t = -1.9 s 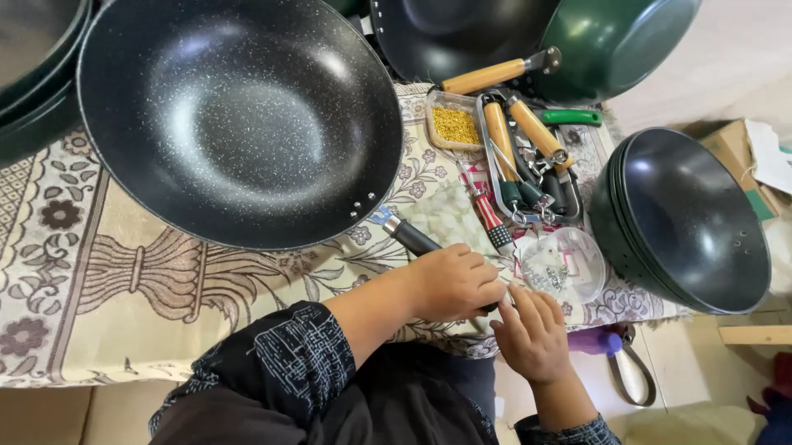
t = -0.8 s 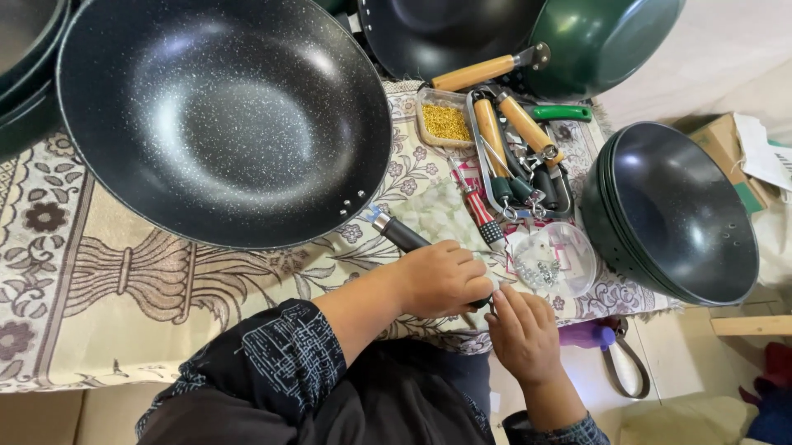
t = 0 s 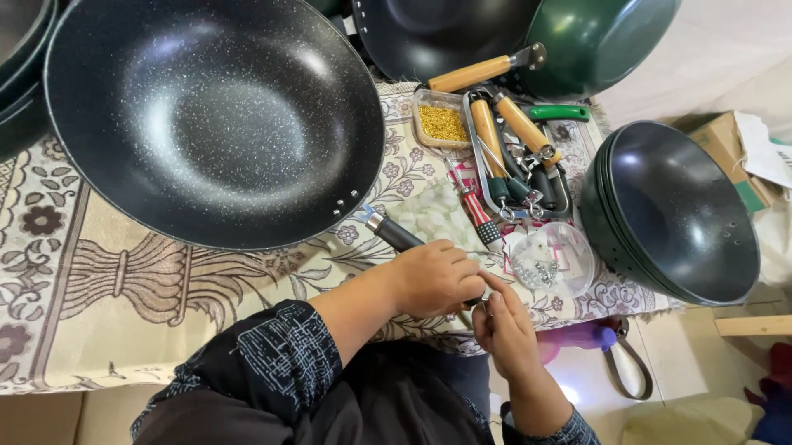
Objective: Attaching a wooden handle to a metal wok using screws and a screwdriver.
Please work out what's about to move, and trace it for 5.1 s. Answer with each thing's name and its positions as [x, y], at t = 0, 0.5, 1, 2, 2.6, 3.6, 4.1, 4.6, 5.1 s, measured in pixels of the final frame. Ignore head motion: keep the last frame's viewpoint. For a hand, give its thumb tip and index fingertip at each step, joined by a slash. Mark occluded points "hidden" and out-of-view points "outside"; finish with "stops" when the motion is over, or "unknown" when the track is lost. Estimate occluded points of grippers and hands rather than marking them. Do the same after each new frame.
black speckled wok with metal bracket: [214, 117] [218, 118] [214, 123] [225, 121] [228, 118] [235, 114] [236, 112] [244, 117] [247, 119]
left hand: [461, 302]/[469, 287] [464, 308]/[469, 289] [474, 299]/[467, 290] [475, 302]/[469, 294] [471, 308]/[469, 292] [480, 309]/[469, 293] [479, 298]/[465, 295] [480, 312]/[471, 295] [474, 312]/[471, 299]
right hand: [496, 292]/[477, 272] [487, 321]/[490, 296] [491, 298]/[481, 273] [491, 306]/[492, 278] [499, 325]/[507, 316] [496, 325]/[503, 294] [489, 322]/[486, 306] [478, 330]/[498, 315] [499, 312]/[480, 318]

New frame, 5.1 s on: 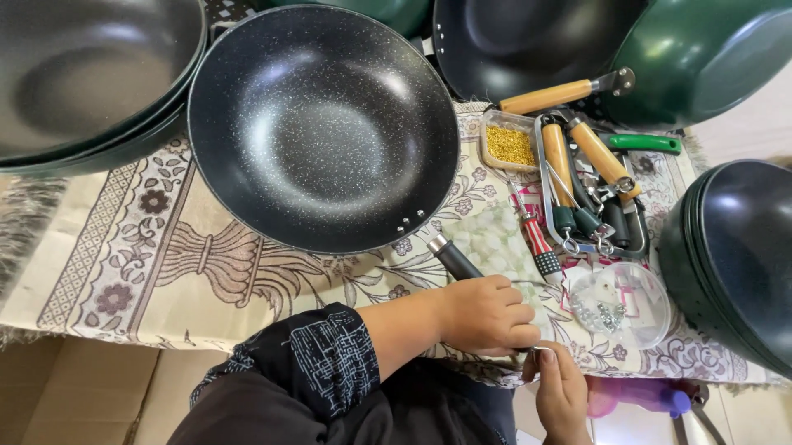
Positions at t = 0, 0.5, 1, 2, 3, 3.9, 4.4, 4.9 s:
black speckled wok with metal bracket: [324, 130] [326, 131] [335, 135] [340, 141] [336, 139] [340, 145] [342, 161] [342, 161]
black handle grip: [460, 265] [462, 266] [477, 281] [472, 270] [466, 272] [494, 301] [503, 305] [510, 314]
green handle end cap with ring bolt: [532, 350] [537, 354] [546, 353] [527, 335] [524, 344] [522, 341] [562, 366] [550, 357]
left hand: [520, 345]/[519, 332] [527, 350]/[522, 336] [546, 368]/[561, 359] [549, 350]/[546, 322] [543, 354]/[536, 330] [507, 339]/[514, 318] [465, 352]/[464, 334] [482, 313]/[502, 291]
right hand: [549, 350]/[526, 353] [557, 363]/[537, 361] [558, 344]/[543, 384] [572, 358]/[541, 376] [555, 372]/[558, 347] [512, 354]/[531, 323] [557, 379]/[570, 349] [541, 375]/[556, 338]

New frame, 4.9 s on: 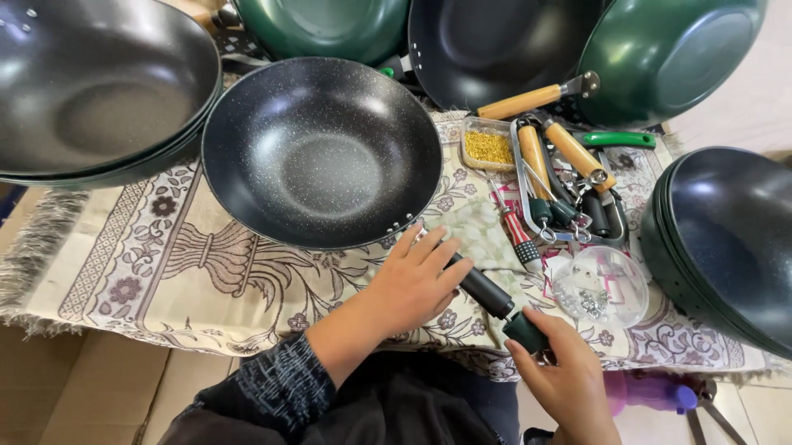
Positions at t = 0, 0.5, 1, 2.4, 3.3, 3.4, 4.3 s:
black speckled wok with metal bracket: [322, 153] [322, 153] [322, 153] [322, 153] [365, 199] [386, 199] [514, 212]
green wok with dark interior: [740, 245] [740, 245] [740, 245] [740, 245] [740, 245] [740, 245] [759, 253]
black handle grip: [480, 287] [526, 336] [528, 373] [520, 148] stops
green handle end cap with ring bolt: [527, 334] [570, 368] [547, 395] [557, 185] stops
left hand: [453, 286]/[468, 262] [510, 313]/[504, 316] [526, 348]/[518, 347] [358, 299]/[360, 282] [284, 264]/[235, 233] [282, 227]/[245, 197] [429, 277]/[415, 231]
right hand: [515, 345]/[528, 310] [557, 381]/[565, 342] [520, 387]/[534, 358] [458, 229]/[474, 195] [455, 273]/[462, 242] [480, 284]/[490, 247] [721, 323]/[712, 305]

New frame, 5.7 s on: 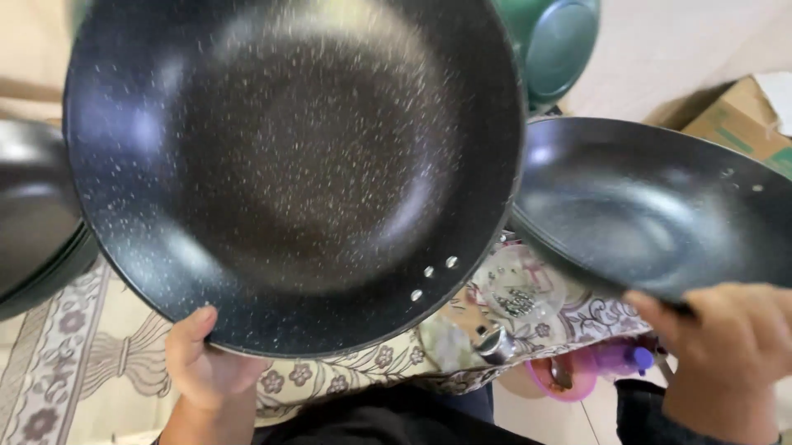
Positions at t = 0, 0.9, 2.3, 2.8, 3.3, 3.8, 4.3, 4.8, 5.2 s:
black speckled wok with metal bracket: [295, 155] [320, 162] [700, 208] [672, 217] stops
green wok with dark interior: [656, 213] [389, 347] [335, 258] [354, 263] [356, 268] [333, 289] [277, 206] [270, 280] [279, 276]
left hand: [209, 309]/[239, 285] [248, 313]/[241, 274] [401, 380]/[421, 341] [382, 374]/[381, 320] [363, 390]/[339, 390] [327, 429]/[317, 413] [275, 343]/[269, 314] [166, 344]/[144, 303] [213, 364]/[238, 341]
right hand: [629, 301]/[694, 305] [456, 372]/[446, 332] [695, 316]/[748, 310] unknown

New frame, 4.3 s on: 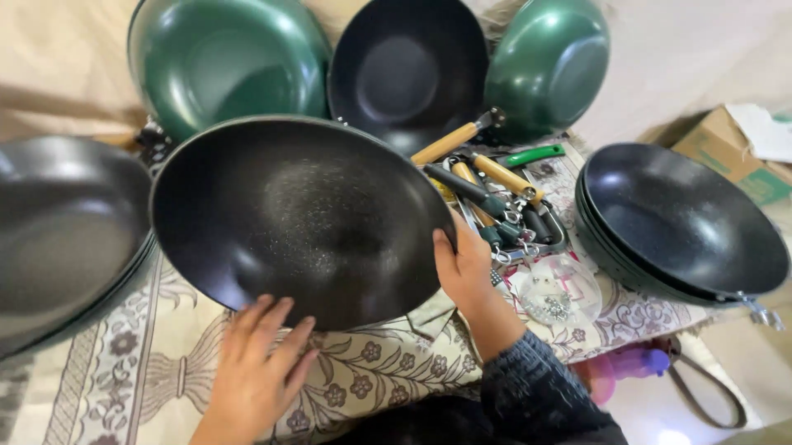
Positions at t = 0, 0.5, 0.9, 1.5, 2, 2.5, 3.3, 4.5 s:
green wok with dark interior: [303, 222] [306, 292] [306, 289] [317, 297] [307, 291] [304, 292] [300, 292] [327, 273]
wooden handle with metal mount: [502, 176] [502, 176] [502, 176] [502, 176] [502, 176] [492, 168] [514, 207] [457, 366]
left hand: [313, 351]/[308, 324] [229, 354]/[210, 316] [262, 373]/[282, 351] [359, 372]/[381, 350] [368, 375]/[374, 352] unknown
right hand: [440, 234]/[440, 204] [436, 285]/[438, 258] [405, 282]/[414, 244] [402, 289]/[409, 245] [488, 210]/[478, 188] [507, 181]/[506, 174] [520, 244]/[524, 230] [495, 402]/[472, 389]

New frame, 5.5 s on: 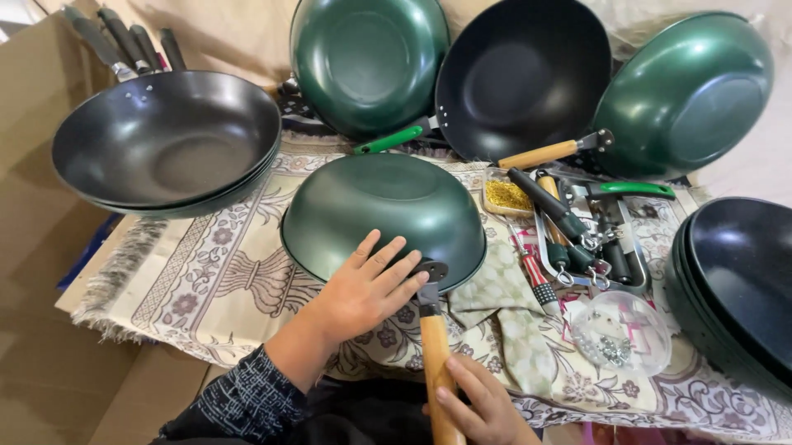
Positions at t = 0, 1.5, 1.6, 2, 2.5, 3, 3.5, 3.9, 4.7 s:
green wok with dark interior: [384, 225] [383, 239] [382, 239] [374, 231] [361, 236] [356, 238] [353, 237] [355, 236] [360, 234]
wooden handle with metal mount: [438, 365] [396, 376] [396, 376] [397, 375] [388, 377] stops
left hand: [403, 281]/[425, 276] [378, 317]/[389, 315] [377, 318]/[387, 317] [380, 313]/[380, 313] [373, 311]/[375, 309] [363, 313]/[370, 309] [363, 312]/[369, 307] [364, 311]/[371, 306] [371, 307]/[372, 308]
right hand: [430, 403]/[439, 387] [622, 331]/[614, 319] [618, 330]/[605, 318] [615, 325]/[616, 319] [468, 352]/[465, 347] [402, 334]/[398, 319] [381, 321]/[377, 304] [423, 324]/[417, 311] [448, 340]/[436, 322]

